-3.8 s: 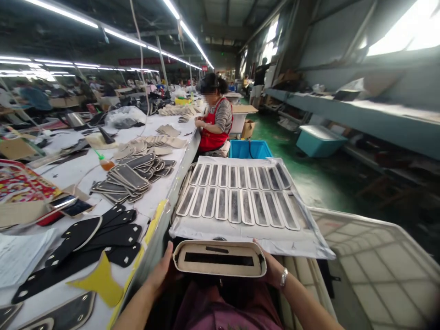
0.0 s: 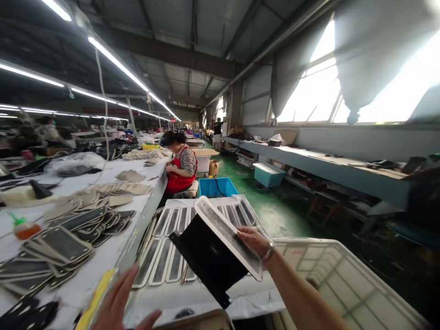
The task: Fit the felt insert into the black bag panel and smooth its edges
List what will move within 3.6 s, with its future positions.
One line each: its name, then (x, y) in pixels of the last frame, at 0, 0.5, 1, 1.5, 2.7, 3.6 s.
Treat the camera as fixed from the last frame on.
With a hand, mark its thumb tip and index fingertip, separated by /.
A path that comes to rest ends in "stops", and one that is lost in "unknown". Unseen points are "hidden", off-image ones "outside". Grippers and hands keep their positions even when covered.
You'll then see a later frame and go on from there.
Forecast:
black bag panel with beige rim: (195, 322) (195, 322) (195, 322) (195, 322) outside outside
grey felt insert with white border and black lining: (227, 237) (182, 276) (180, 287) (169, 299) outside outside
left hand: (157, 299)/(145, 262) (146, 288)/(139, 292) (144, 312)/(138, 313) (124, 329)/(127, 327) outside outside
right hand: (234, 231)/(227, 236) (210, 258)/(205, 248) (193, 325)/(200, 257) (190, 326)/(189, 263) outside outside

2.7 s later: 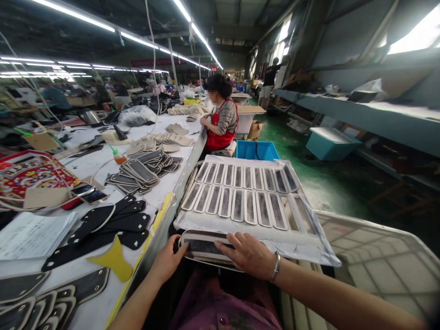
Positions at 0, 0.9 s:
left hand: (185, 242)/(181, 238) (179, 244)/(185, 225)
right hand: (234, 255)/(217, 242) (230, 268)/(214, 240)

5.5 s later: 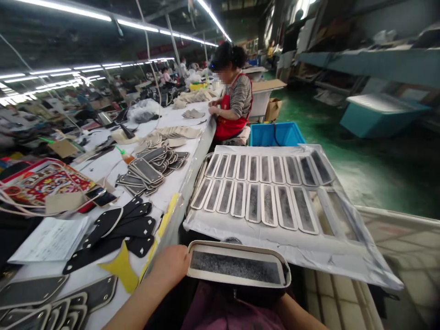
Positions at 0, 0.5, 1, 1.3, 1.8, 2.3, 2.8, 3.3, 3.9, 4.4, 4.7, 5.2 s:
left hand: (189, 252)/(186, 261) (189, 255)/(187, 266) (189, 253)/(184, 265) (189, 250)/(183, 270) (190, 251)/(186, 264) (182, 245)/(191, 264) (188, 255)/(185, 268) (192, 255)/(183, 269) (191, 254)/(186, 269) (193, 257)/(187, 258) (191, 254)/(188, 259) (185, 254)/(186, 258)
right hand: (247, 263)/(242, 271) (290, 253)/(291, 269) (290, 276)/(287, 281) (288, 272)/(287, 281) (292, 279)/(289, 286) (286, 278)/(287, 285) (288, 280)/(288, 287) (285, 275)/(284, 286) (286, 278)/(283, 284) (282, 273)/(285, 286) (283, 268)/(279, 276) (279, 282)/(273, 251)

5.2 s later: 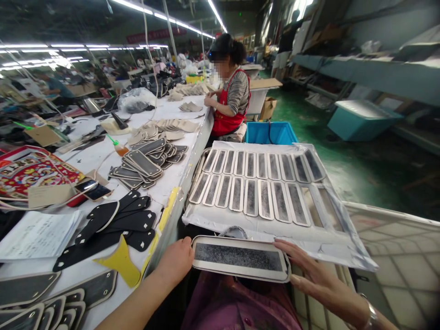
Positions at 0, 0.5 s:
right hand: (284, 267)/(276, 241) (198, 289)/(200, 261)

